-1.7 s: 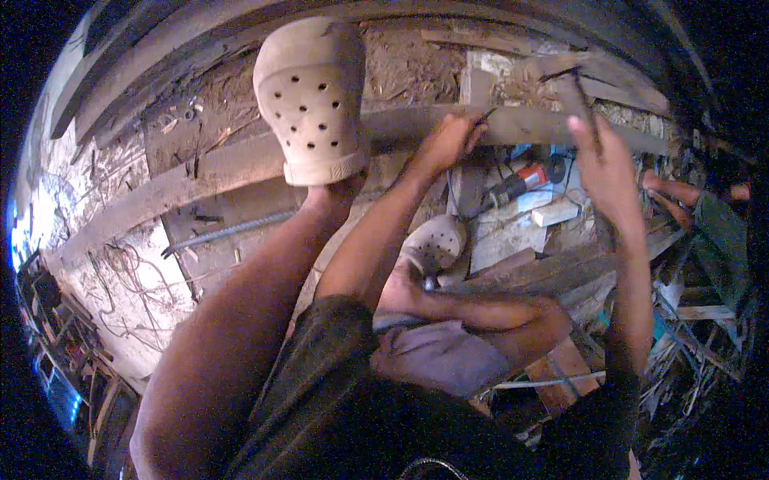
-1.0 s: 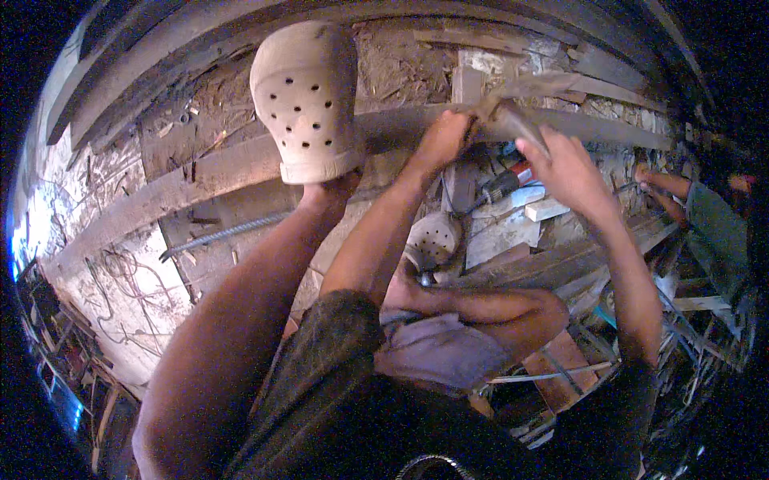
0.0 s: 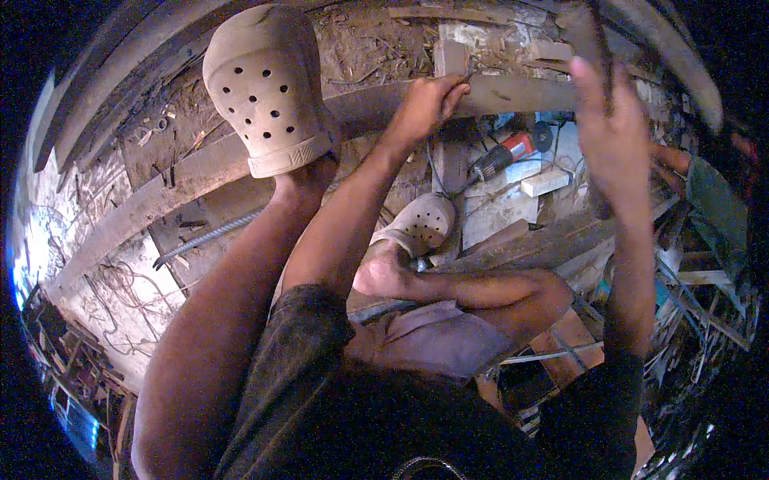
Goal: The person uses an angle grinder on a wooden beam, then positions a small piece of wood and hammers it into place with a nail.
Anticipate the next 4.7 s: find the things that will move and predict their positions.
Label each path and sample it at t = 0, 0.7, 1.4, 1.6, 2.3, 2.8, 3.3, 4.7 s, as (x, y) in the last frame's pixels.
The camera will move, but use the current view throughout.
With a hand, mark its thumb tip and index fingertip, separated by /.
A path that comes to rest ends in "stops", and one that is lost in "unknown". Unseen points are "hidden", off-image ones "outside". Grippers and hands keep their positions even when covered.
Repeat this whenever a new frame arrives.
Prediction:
wooden-handled hatchet: (598, 66) (584, 62) (539, 101) (586, 73) (577, 128) (558, 263) (508, 273) (590, 281)
thin metal rod: (464, 82) (471, 86) (469, 91) (467, 86) (466, 83) (490, 94) hidden (549, 311)
right hand: (570, 70)/(577, 68) (569, 78)/(575, 84) (542, 114)/(553, 112) (547, 105)/(560, 104) (571, 149)/(569, 152) (556, 280)/(545, 286) (508, 284)/(493, 286) (538, 316)/(540, 265)

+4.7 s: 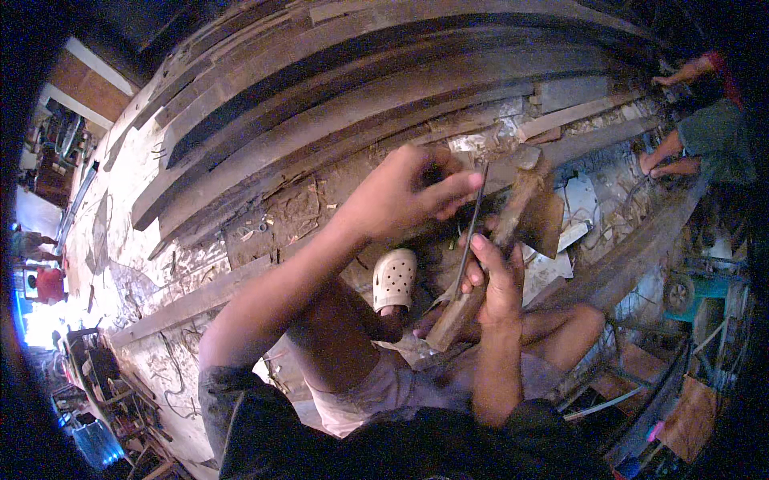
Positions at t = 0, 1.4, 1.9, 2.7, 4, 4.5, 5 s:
wooden-handled hatchet: (509, 218) (458, 290) (445, 296) (410, 228) (450, 291) (454, 283) (451, 294)
thin metal rod: (472, 226) (382, 213) (382, 215) (375, 223) (378, 210) (415, 172) (498, 93)
left hand: (474, 193)/(456, 201) (363, 233)/(364, 227) (364, 233)/(364, 226) (369, 231)/(368, 224) (376, 220)/(376, 214) outside (503, 116)/(491, 105)
right hand: (478, 238)/(484, 227) (449, 310)/(454, 309) (440, 315)/(442, 315) (400, 239)/(411, 233) (450, 296)/(458, 292) (435, 287)/(438, 291) (441, 286)/(453, 289)

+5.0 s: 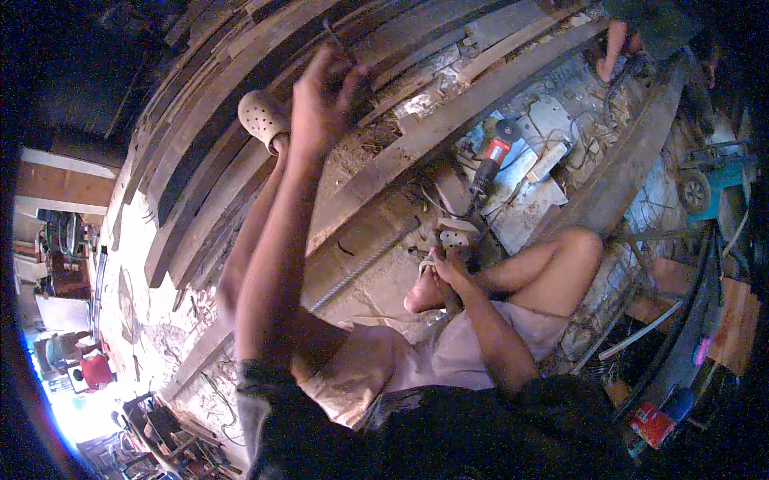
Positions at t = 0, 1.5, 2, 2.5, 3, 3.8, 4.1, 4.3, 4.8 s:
wooden-handled hatchet: (442, 254) (443, 254) (446, 256) (447, 260) (443, 256) (425, 138) (446, 128) (464, 152) (481, 177)
thin metal rod: (345, 50) (397, 142) (402, 142) (401, 142) (399, 140) (423, 144) (379, 138) (388, 141) (398, 137)
left hand: (358, 67)/(348, 63) (398, 148)/(399, 142) (396, 155)/(395, 144) (399, 155)/(401, 146) (397, 151)/(400, 144) (410, 156)/(416, 141) (378, 140)/(374, 137) (387, 141)/(383, 142) (398, 148)/(398, 141)
right hand: (428, 249)/(444, 249) (432, 256)/(438, 262) (431, 256)/(438, 263) (436, 263)/(439, 267) (438, 258)/(446, 259) (417, 148)/(436, 138) (437, 149)/(455, 146) (460, 170)/(477, 171) (475, 193)/(492, 188)

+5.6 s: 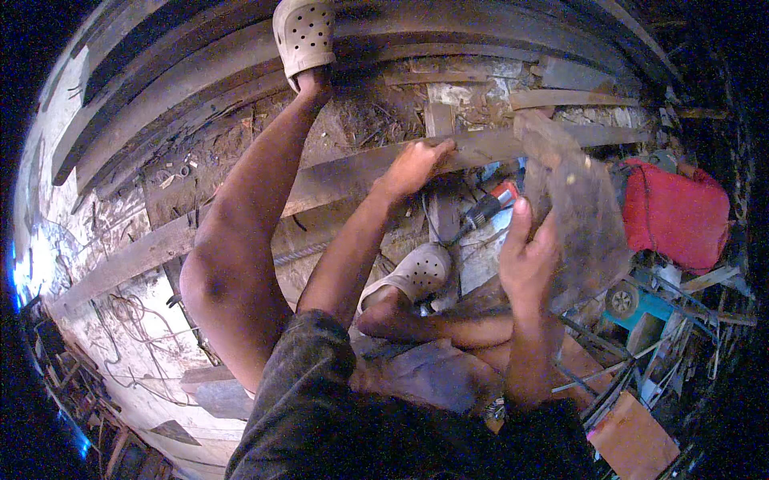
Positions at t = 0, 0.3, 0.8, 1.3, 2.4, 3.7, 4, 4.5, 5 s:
wooden-handled hatchet: (547, 192) (531, 192) (543, 240) (469, 292) (388, 276) (381, 271) stops
thin metal rod: (454, 149) (461, 150) hidden hidden hidden (550, 273) (513, 320) (512, 345) (501, 369)
left hand: (437, 161)/(451, 146) (442, 162)/(454, 149) (424, 162)/(425, 153) (420, 182)/(413, 188) (390, 293)/(365, 267) (370, 276)/(358, 255) (414, 366)/(410, 345) (414, 357)/(427, 349) (412, 367)/(413, 364)
right hand: (511, 202)/(525, 189) (506, 208)/(513, 198) (520, 258)/(535, 249) (474, 289)/(453, 300) (522, 237)/(523, 243) (591, 275)/(575, 259) (561, 309)/(544, 295) (562, 349)/(543, 322) (582, 381)/(554, 341)

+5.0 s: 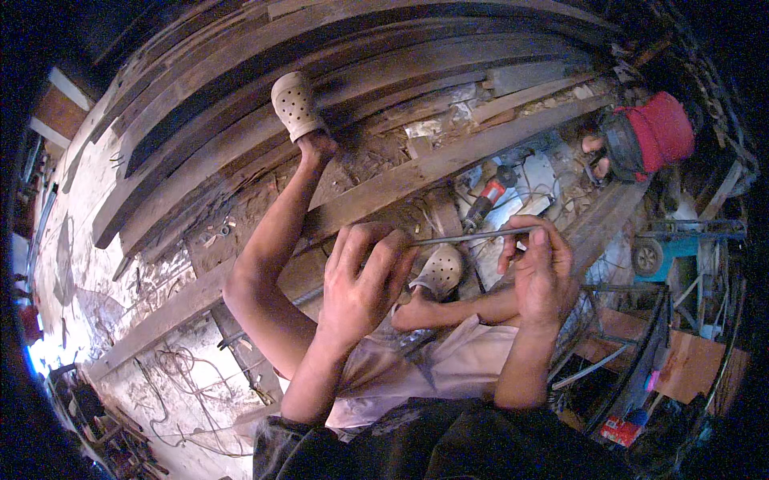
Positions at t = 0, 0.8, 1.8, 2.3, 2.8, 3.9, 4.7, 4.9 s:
wooden-handled hatchet: (400, 269) (400, 269) (395, 269) (431, 235) (402, 224) (413, 286) (412, 280) (408, 281)
thin metal rod: (469, 236) (402, 197) (365, 201) (365, 201) (358, 205) (355, 195) (358, 169) (353, 169)
left hand: (409, 255)/(402, 237) (377, 222)/(370, 217) (342, 216)/(338, 212) (344, 217)/(341, 209) (342, 217)/(340, 204) (344, 207)/(342, 210) (362, 203)/(363, 206) (359, 204)/(361, 207)
right hand: (542, 230)/(511, 219) (459, 236)/(450, 242) (393, 263)/(388, 271) (442, 238)/(418, 231) (389, 238)/(400, 227) (407, 286)/(421, 291) (403, 279)/(421, 278) (402, 278)/(420, 280)

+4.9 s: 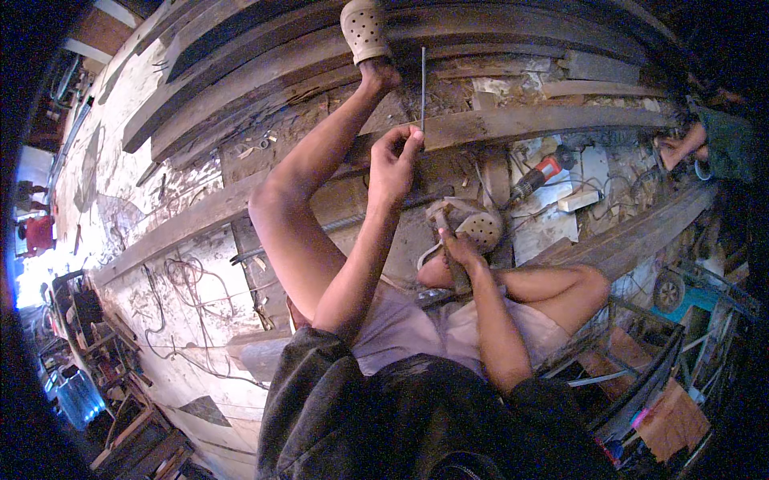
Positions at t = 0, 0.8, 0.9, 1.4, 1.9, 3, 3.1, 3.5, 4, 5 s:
wooden-handled hatchet: (445, 233) (446, 233) (448, 233) (443, 235) (444, 231) (447, 236) (448, 232) (463, 160) (460, 182) (458, 240)
thin metal rod: (423, 96) (437, 88) (445, 84) (443, 95) (424, 140) (424, 134) (425, 135) (426, 134) (427, 135) (445, 115)
left hand: (422, 133)/(422, 137) (427, 127)/(438, 133) (432, 125)/(443, 131) (426, 131)/(428, 134) (386, 154)/(390, 139) (395, 156)/(398, 141) (395, 155)/(396, 141) (396, 155)/(398, 139) (399, 154)/(401, 139) (451, 115)/(449, 116)
right hand: (440, 228)/(456, 235) (440, 229)/(447, 241) (443, 229)/(450, 240) (441, 230)/(451, 243) (440, 230)/(451, 236) (446, 236)/(455, 248) (445, 232)/(457, 240) (451, 177)/(469, 169) (447, 192)/(467, 189) (459, 242)/(462, 244)

